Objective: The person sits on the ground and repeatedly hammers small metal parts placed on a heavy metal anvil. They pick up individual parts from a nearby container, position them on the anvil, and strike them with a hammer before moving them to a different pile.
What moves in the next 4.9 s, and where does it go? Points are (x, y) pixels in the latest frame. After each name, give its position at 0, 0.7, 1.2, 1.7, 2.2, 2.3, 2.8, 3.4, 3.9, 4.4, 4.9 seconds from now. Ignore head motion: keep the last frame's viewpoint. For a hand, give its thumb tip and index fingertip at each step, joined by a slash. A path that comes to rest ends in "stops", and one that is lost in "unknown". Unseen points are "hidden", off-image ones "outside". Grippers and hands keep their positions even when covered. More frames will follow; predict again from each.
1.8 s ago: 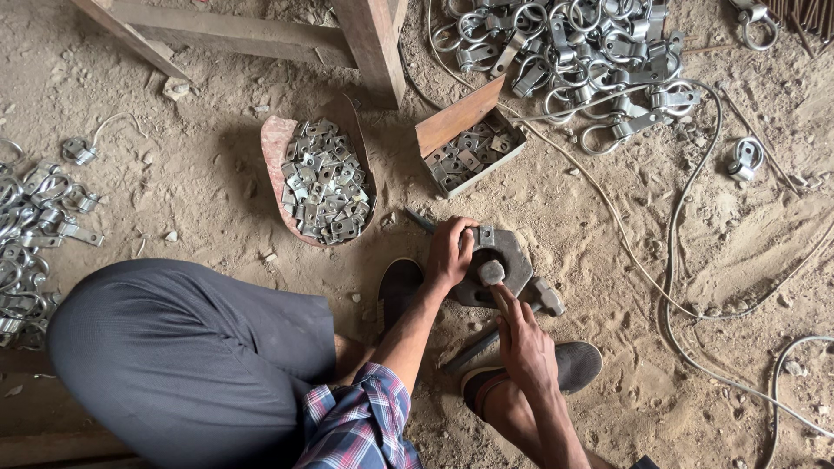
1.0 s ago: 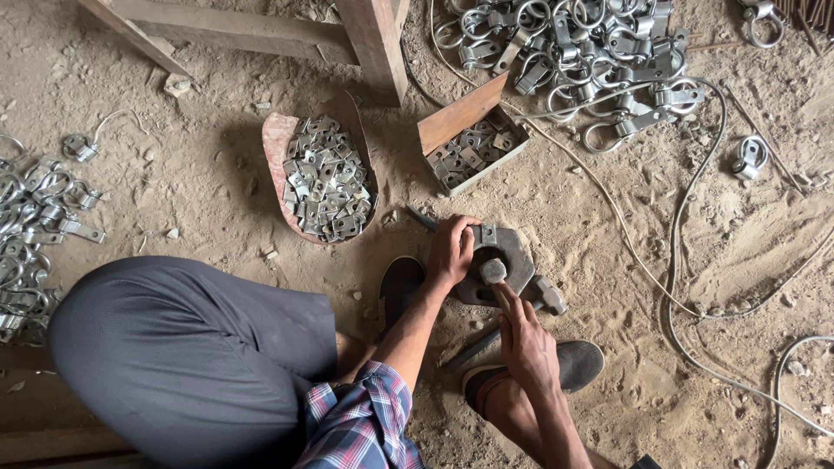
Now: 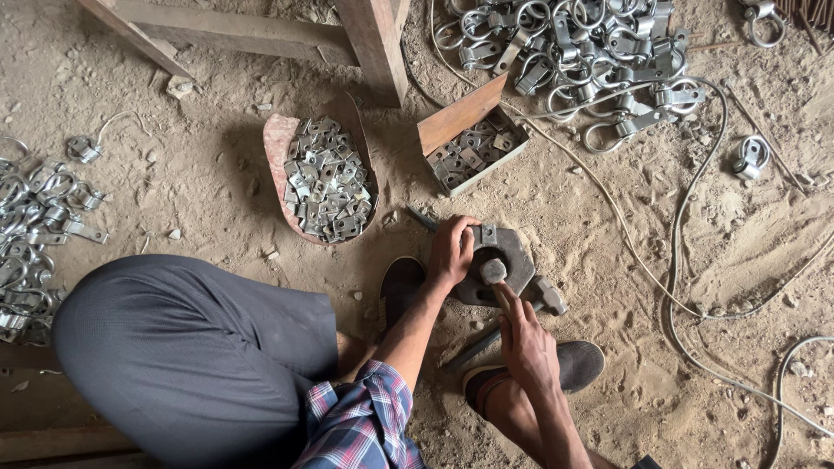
hammer with wooden handle: (498, 284) (498, 284) (499, 284) (498, 284) (498, 284) (498, 284) (502, 282) (519, 228) (507, 241) (502, 280) (504, 278)
left hand: (468, 226)/(475, 225) (468, 227)/(476, 224) (468, 227)/(475, 223) (467, 227)/(475, 224) (467, 226)/(475, 224) (466, 226)/(474, 223) (467, 226)/(476, 217) (456, 225)/(458, 193) (468, 228)/(474, 204) (481, 234)/(483, 218) (488, 238)/(483, 219)
right hand: (503, 318)/(504, 282) (501, 315)/(502, 282) (502, 316)/(503, 282) (504, 317)/(503, 283) (503, 317)/(504, 283) (503, 317)/(503, 283) (502, 312)/(504, 277) (511, 256)/(521, 229) (506, 271)/(515, 237) (501, 309)/(506, 280) (501, 309)/(505, 280)

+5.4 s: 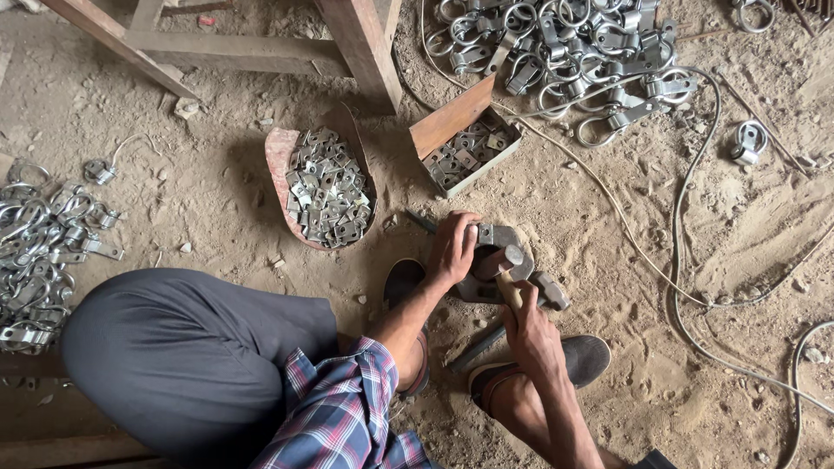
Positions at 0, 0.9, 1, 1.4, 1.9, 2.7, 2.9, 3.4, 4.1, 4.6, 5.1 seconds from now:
hammer with wooden handle: (506, 276) (509, 278) (509, 278) (508, 277) (509, 279) (505, 278) (503, 278) (514, 272) (519, 286) stops
small metal ring clamp: (482, 233) (486, 235) (486, 234) (485, 234) (486, 234) (486, 235) (483, 234) (482, 233) (493, 245) (498, 241) (498, 240)
left hand: (474, 226)/(476, 219) (471, 227)/(474, 223) (471, 227)/(474, 222) (472, 227)/(477, 221) (472, 228)/(481, 223) (490, 248)/(487, 222) (490, 247)/(485, 220) (485, 241)/(482, 222) (488, 260)/(491, 235) (499, 253)/(500, 227) (498, 252)/(498, 222)
right hand: (502, 308)/(505, 277) (506, 308)/(509, 280) (507, 308)/(512, 281) (506, 307)/(518, 280) (507, 307)/(520, 283) (504, 307)/(515, 281) (501, 308)/(506, 279) (513, 317)/(524, 286) (515, 320)/(524, 301) (521, 315)/(532, 283) (520, 317)/(525, 284)

